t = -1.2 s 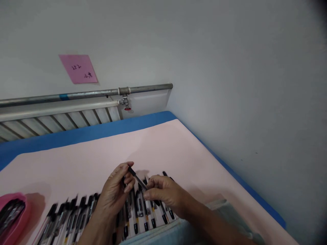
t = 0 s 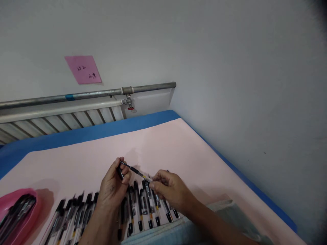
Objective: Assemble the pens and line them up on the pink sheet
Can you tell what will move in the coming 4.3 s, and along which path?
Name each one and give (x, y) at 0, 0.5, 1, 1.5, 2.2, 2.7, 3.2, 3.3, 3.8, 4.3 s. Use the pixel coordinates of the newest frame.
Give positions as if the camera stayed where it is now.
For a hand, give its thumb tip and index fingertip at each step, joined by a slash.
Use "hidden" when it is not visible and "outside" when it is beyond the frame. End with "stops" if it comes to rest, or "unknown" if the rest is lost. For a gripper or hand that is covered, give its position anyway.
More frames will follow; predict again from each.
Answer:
clear pen with black grip: (145, 177) (151, 175) (175, 165) (184, 175) (181, 182) stops
thin black ink refill: (134, 170) (128, 166) (135, 177) (147, 188) (167, 200) (176, 191) (183, 185) stops
clear and black pen cap: (121, 174) (106, 172) (117, 175) (131, 181) (147, 193) (144, 188) (148, 197) (149, 197) (163, 211) (161, 204)
left hand: (121, 158)/(122, 159) (105, 159)/(106, 159) (120, 160)/(121, 161) (138, 167)/(139, 169) (154, 172)/(155, 178) (150, 170)/(151, 172) (157, 175)/(157, 179) (159, 176)/(158, 179) (173, 188)/(175, 194) (167, 182)/(170, 182)
right hand: (151, 184)/(154, 186) (161, 179)/(162, 185) (178, 169)/(177, 173) (189, 184)/(187, 185) (186, 189)/(182, 190) (186, 192)/(183, 193) (190, 184)/(186, 184) (190, 183)/(186, 185) (181, 194)/(177, 192) (198, 196)/(192, 194)

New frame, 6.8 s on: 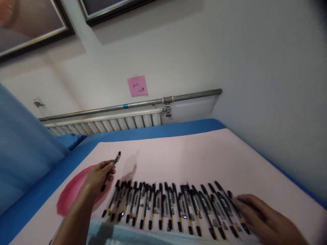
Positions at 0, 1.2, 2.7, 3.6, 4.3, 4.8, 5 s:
clear pen with black grip: (111, 171) (202, 174) (200, 172) (201, 172) (207, 172) (204, 175) (207, 177)
clear and black pen cap: hidden hidden (171, 172) (172, 172) (164, 168) (170, 171) (162, 168)
left hand: (115, 163)/(115, 163) (188, 174)/(193, 170) (175, 160)/(176, 159) (175, 159)/(176, 158) (165, 159)/(167, 156) (177, 161)/(177, 160) (164, 155)/(163, 155)
right hand: (232, 202)/(233, 201) (200, 184)/(203, 193) (200, 183)/(196, 189) (199, 184)/(200, 191) (202, 183)/(206, 189) (201, 186)/(205, 192) (207, 190)/(209, 197)

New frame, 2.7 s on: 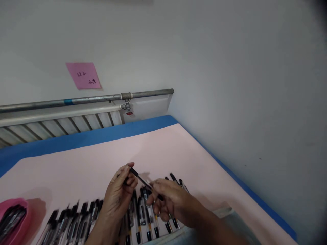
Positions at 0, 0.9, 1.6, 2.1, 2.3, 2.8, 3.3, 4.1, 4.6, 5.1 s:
clear pen with black grip: (146, 184) (147, 184) (152, 183) (150, 185) (153, 187) (189, 189) stops
thin black ink refill: hidden hidden hidden hidden (134, 175) (138, 176) (177, 202) (189, 189) stops
clear and black pen cap: (125, 182) (126, 181) (118, 178) (124, 181) (115, 179) (120, 180) (132, 188) (163, 210) (172, 218) (166, 214)
left hand: (129, 166)/(132, 163) (129, 166)/(132, 163) (119, 166)/(121, 162) (131, 167)/(133, 165) (117, 163)/(117, 163) (122, 167)/(122, 166) (167, 189)/(165, 189) (167, 191)/(168, 188) (172, 197)/(178, 193) (171, 195)/(174, 196)
right hand: (153, 186)/(150, 192) (153, 188)/(154, 193) (155, 185)/(159, 190) (155, 189)/(158, 193) (160, 190)/(161, 197) (195, 191)/(194, 194) (186, 200)/(182, 201) (195, 185)/(194, 188) (175, 221)/(171, 217) (202, 192)/(201, 197)

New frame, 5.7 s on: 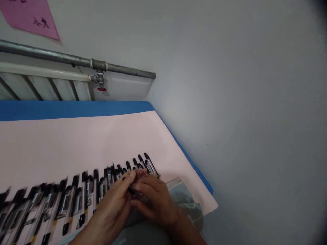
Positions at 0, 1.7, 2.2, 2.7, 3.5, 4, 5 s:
clear and black pen cap: (134, 193) (158, 165) (152, 161) stops
clear and black pen cap: hidden hidden hidden hidden (43, 125) (51, 141) (23, 165)
left hand: (134, 172)/(142, 170) (120, 171)/(122, 166) (31, 188)/(44, 178) outside (32, 140)/(55, 140) (10, 148)/(24, 145) outside
right hand: (136, 200)/(133, 187) (159, 165)/(158, 167) unknown

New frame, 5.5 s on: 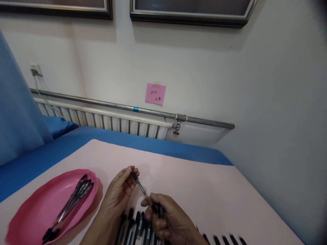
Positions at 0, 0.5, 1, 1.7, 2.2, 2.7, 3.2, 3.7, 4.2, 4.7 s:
clear pen with black grip: (145, 193) (144, 193) (144, 193) (146, 197) (157, 195) (159, 194) (159, 194) (152, 194) (150, 195) (149, 195)
thin black ink refill: hidden hidden hidden (132, 182) (134, 189) (153, 195) (155, 196) hidden hidden hidden
clear and black pen cap: (160, 210) (160, 199) (159, 199) (160, 197) (161, 195) (161, 197) (166, 192) (156, 190) stops
left hand: (130, 170)/(132, 167) (130, 170)/(131, 167) (125, 168)/(126, 165) (116, 166)/(118, 165) (122, 168)/(124, 168) (146, 178)/(146, 179) (151, 191)/(155, 191) (148, 188)/(152, 190) (145, 189)/(147, 194) (146, 189)/(147, 193)
right hand: (150, 195)/(145, 202) (148, 199)/(149, 200) (148, 201)/(151, 202) (155, 203)/(154, 205) (160, 196)/(157, 194) (152, 198)/(152, 202) (163, 195)/(160, 196) (152, 193)/(151, 190) (152, 192)/(148, 190) (153, 190)/(149, 186)

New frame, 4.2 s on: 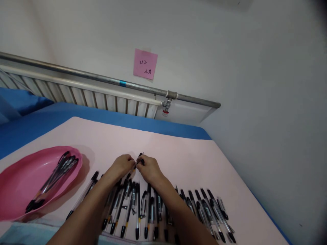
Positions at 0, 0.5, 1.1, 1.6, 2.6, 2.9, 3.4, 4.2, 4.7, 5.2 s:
clear pen with black grip: hidden hidden hidden hidden hidden hidden hidden (86, 152) (124, 164) (132, 164)
clear and black pen cap: hidden hidden hidden hidden hidden hidden hidden (77, 136) (111, 146) (109, 158)
left hand: (133, 161)/(134, 165) (134, 161)/(134, 164) (133, 149)/(136, 154) (135, 153)/(136, 155) (134, 160)/(135, 160) (117, 152)/(119, 149) (77, 160)/(71, 158) (82, 140)/(78, 138) (109, 143)/(111, 142) (117, 145)/(122, 144)
right hand: (139, 164)/(136, 162) (140, 161)/(136, 159) (138, 159)/(134, 157) (140, 164)/(139, 167) (144, 165)/(141, 163) (144, 162)/(142, 161) (144, 165)/(142, 166) (133, 165)/(129, 163) (129, 175)/(131, 182) (133, 169)/(128, 172)

